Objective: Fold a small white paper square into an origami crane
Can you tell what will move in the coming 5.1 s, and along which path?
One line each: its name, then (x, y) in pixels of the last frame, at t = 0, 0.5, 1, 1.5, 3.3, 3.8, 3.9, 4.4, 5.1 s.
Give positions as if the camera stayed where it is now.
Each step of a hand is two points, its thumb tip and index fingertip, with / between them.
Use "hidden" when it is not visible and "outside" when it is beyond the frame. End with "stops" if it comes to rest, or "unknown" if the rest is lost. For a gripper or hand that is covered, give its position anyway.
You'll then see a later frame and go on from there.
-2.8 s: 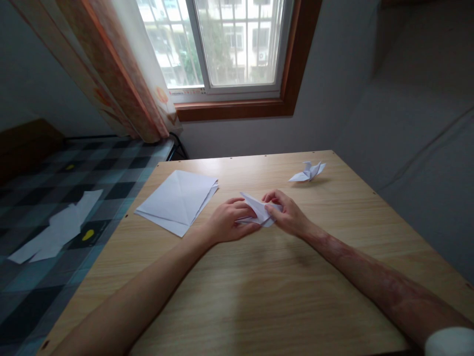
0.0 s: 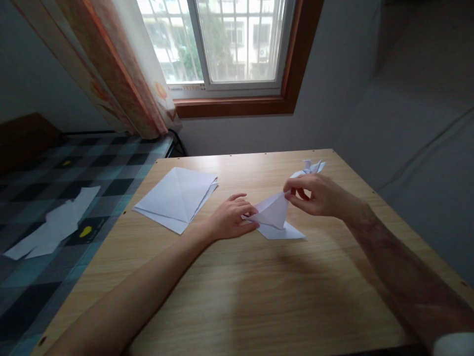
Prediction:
left hand: (259, 226)/(255, 218) (254, 218)/(247, 220) (263, 224)/(261, 218) (264, 218)/(258, 223) (274, 230)/(271, 228) (272, 230)/(270, 229) (273, 230)/(271, 229) (265, 236)/(268, 229) (257, 233)/(255, 230)
right hand: (290, 198)/(289, 201) (288, 192)/(285, 195) (284, 193)/(286, 197) (282, 199)/(283, 196) (280, 204)/(271, 192) (281, 213)/(267, 196) (279, 215)/(267, 198) (281, 211)/(288, 212) (287, 213)/(295, 213)

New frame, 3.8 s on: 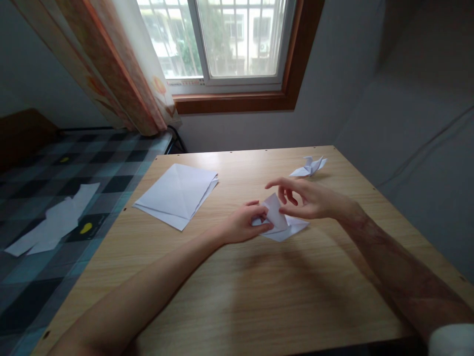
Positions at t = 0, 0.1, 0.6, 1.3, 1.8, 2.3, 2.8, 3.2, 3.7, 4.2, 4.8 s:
partly folded white origami paper: (277, 220) (277, 220) (277, 222) (278, 221) (277, 222) (278, 221) (279, 219) (278, 218) (267, 205) (256, 196) (260, 203)
left hand: (273, 227)/(271, 225) (274, 227)/(272, 226) (266, 232)/(269, 225) (258, 230)/(256, 227) (253, 223)/(254, 222) (254, 223)/(253, 224) (256, 219)/(254, 222) (254, 219)/(257, 221) (243, 208)/(245, 208) (240, 196)/(242, 197) (254, 209)/(253, 202)
right hand: (282, 209)/(268, 192) (280, 212)/(268, 194) (282, 208)/(289, 208) (288, 210)/(296, 210) (289, 211)/(296, 211) (290, 208)/(297, 209) (291, 207)/(292, 202) (288, 220)/(274, 189) (286, 214)/(288, 210) (273, 208)/(278, 206) (263, 214)/(273, 214)

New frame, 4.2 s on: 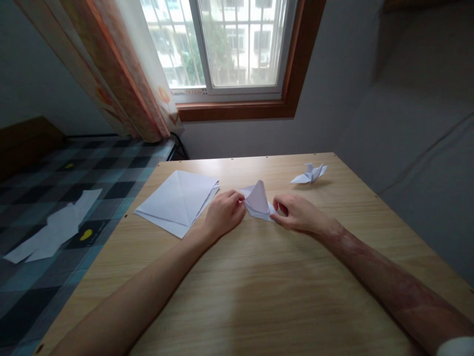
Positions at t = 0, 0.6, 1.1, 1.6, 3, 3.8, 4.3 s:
partly folded white origami paper: (257, 203) (261, 210) (262, 208) (262, 210) (260, 215) (264, 211) (270, 211)
left hand: (241, 203)/(243, 204) (255, 216)/(254, 209) (255, 215)/(254, 218) (257, 215)/(249, 221) (250, 207)/(250, 205) (248, 213)/(252, 210) (253, 215)/(262, 209)
right hand: (274, 215)/(279, 213) (264, 222)/(274, 222) (265, 215)/(272, 205) (265, 222)/(273, 222) (270, 212)/(274, 212) (278, 208)/(278, 219) (281, 200)/(272, 198)

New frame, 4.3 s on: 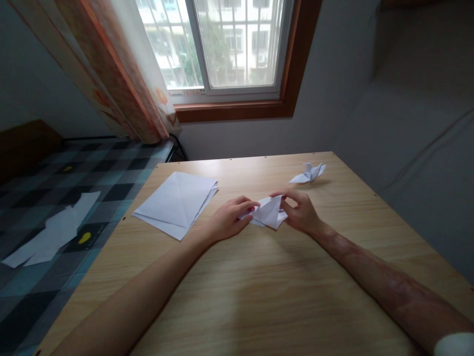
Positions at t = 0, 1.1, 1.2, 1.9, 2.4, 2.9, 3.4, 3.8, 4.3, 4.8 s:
partly folded white origami paper: (269, 212) (267, 210) (268, 210) (259, 222) (262, 230) (260, 229) (259, 232) (259, 232) (257, 232) (258, 236)
left hand: (252, 216)/(261, 209) (252, 217)/(262, 207) (252, 218)/(262, 208) (259, 206)/(260, 211) (264, 208)/(265, 208) (262, 206)/(265, 207) stops
right hand: (280, 200)/(271, 198) (272, 192)/(278, 189) (271, 193)/(278, 190) (265, 203)/(271, 201) (264, 205)/(264, 208) stops

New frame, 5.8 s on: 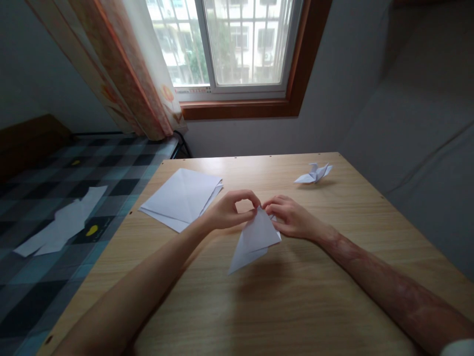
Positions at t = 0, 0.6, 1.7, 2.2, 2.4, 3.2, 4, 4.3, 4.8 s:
partly folded white origami paper: (258, 236) (256, 223) (252, 209) (253, 209) (254, 211) (254, 214) (254, 215) (256, 215) (259, 217)
left hand: (257, 213)/(259, 211) (251, 220)/(259, 214) (235, 200)/(243, 195) (240, 204)/(242, 204) (241, 207)/(242, 208) (240, 211)/(251, 212) (247, 218)/(251, 216) (250, 225)/(254, 215) (254, 229)/(261, 216)
right hand: (268, 222)/(265, 221) (276, 211)/(278, 214) (270, 221)/(261, 218) (271, 222)/(260, 220) (271, 222)/(260, 220) (269, 222)/(262, 222) (269, 224)/(265, 228) (273, 213)/(272, 216) (273, 214)/(267, 214)

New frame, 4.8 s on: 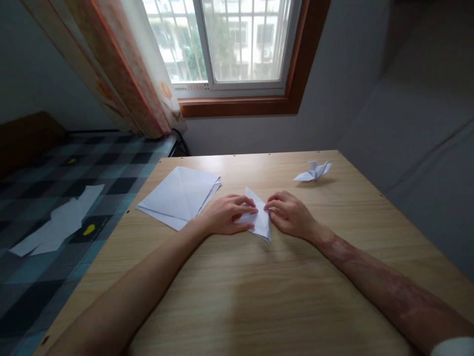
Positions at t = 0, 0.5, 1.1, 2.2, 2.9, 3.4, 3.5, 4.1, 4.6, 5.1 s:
left hand: (253, 227)/(260, 214) (255, 231)/(258, 215) (258, 214)/(258, 215) (261, 211)/(263, 211) (263, 221)/(266, 221) (261, 220)/(267, 216) (259, 219)/(265, 216) (255, 209)/(256, 206) (255, 211)/(255, 200) (257, 210)/(254, 212)

